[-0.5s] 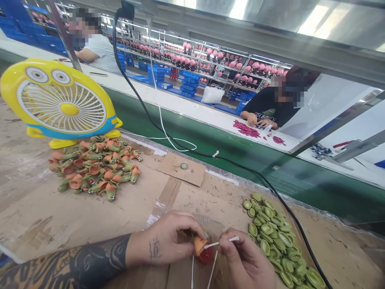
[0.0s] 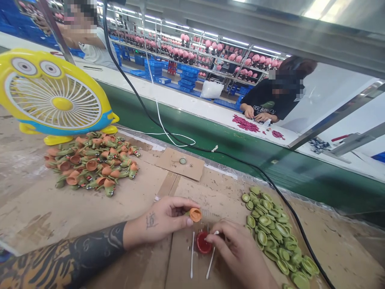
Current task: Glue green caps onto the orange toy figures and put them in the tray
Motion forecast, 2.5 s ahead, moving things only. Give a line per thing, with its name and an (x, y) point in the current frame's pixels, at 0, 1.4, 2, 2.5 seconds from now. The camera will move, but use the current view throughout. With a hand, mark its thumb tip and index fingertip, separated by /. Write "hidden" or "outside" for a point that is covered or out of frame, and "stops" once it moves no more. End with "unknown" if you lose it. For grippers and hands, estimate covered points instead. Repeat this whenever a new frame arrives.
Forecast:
orange and green toy figure: (194, 214) (198, 226) (198, 228) (187, 207)
white cotton swab: (213, 236) (225, 231) (219, 231) (211, 238)
left hand: (196, 223)/(201, 210) (200, 236)/(204, 223) (200, 239)/(206, 228) (190, 216)/(197, 205)
right hand: (208, 232)/(211, 243) (229, 227)/(228, 233) (221, 228)/(220, 234) (207, 234)/(210, 245)

